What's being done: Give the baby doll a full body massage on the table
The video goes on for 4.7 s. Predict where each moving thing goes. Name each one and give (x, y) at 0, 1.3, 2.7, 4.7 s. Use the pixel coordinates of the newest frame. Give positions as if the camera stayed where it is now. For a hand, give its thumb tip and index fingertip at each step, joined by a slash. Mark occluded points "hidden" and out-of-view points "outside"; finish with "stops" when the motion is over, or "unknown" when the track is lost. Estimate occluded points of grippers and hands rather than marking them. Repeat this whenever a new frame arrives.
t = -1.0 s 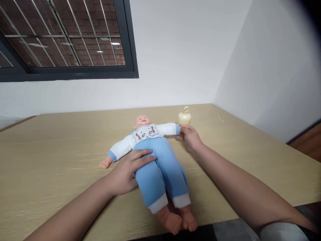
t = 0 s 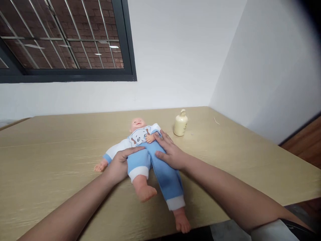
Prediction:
baby doll in blue and white outfit: (146, 147) (146, 145) (144, 143) (142, 155)
right hand: (156, 155)/(155, 135) (158, 149)/(159, 131) (159, 163)/(155, 140) (150, 166)/(147, 160)

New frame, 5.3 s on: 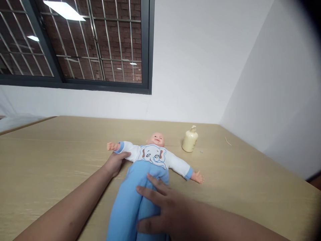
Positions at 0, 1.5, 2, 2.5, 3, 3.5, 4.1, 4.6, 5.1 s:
left hand: (131, 152)/(132, 148) (132, 149)/(132, 146) (145, 161)/(144, 144) (144, 160)/(139, 145) (143, 157)/(136, 145) (143, 159)/(140, 143) (145, 158)/(136, 145) (143, 157)/(134, 145) (145, 159)/(141, 142)
right hand: (160, 237)/(142, 231) (156, 233)/(138, 226) (159, 173)/(155, 165) (158, 182)/(153, 172) outside/(135, 230) (162, 184)/(155, 174) (162, 191)/(156, 176) (149, 237)/(138, 229) (162, 179)/(158, 167)

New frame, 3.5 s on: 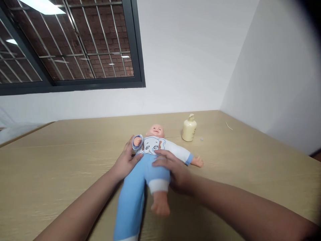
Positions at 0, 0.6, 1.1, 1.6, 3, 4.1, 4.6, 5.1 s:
left hand: (142, 153)/(137, 138) (143, 153)/(134, 140) (142, 152)/(132, 141) (144, 154)/(138, 137) (142, 154)/(137, 140) (141, 151)/(131, 141) (143, 153)/(140, 138) unknown
right hand: (162, 175)/(153, 167) (161, 183)/(154, 169) (152, 224)/(142, 219) (162, 171)/(156, 160) (161, 179)/(153, 172) (158, 231)/(136, 224) (165, 177)/(152, 175) (165, 179)/(150, 172)

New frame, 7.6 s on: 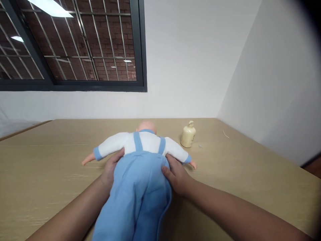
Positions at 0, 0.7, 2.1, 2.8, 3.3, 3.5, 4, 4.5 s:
baby doll in blue and white outfit: (143, 164) (151, 164) (154, 173) (154, 176) (154, 177) (154, 175) (155, 178) (154, 181)
left hand: (127, 148)/(138, 148) (143, 159)/(142, 159) (150, 173)/(154, 164) (154, 172)/(154, 166) (156, 168)/(155, 171) (154, 168)/(155, 165) (156, 169)/(156, 166) (155, 171)/(155, 158)
right hand: (161, 167)/(160, 159) (163, 162)/(167, 162) (157, 175)/(156, 168) (158, 175)/(156, 169) (159, 169)/(157, 169) (158, 169)/(156, 164) (158, 170)/(156, 166) (159, 170)/(155, 157)

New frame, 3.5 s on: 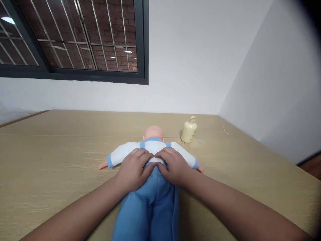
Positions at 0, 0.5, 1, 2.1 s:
left hand: (154, 162)/(155, 159) (156, 163)/(155, 160) (155, 164)/(155, 152) (156, 164)/(154, 154)
right hand: (158, 163)/(156, 158) (158, 163)/(156, 159) (158, 163)/(155, 151) (157, 163)/(155, 153)

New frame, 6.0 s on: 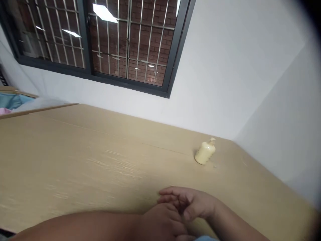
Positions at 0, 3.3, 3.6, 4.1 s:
baby doll in blue and white outfit: (206, 238) outside stops
right hand: (190, 224)/(162, 192) (169, 195)/(164, 201) stops

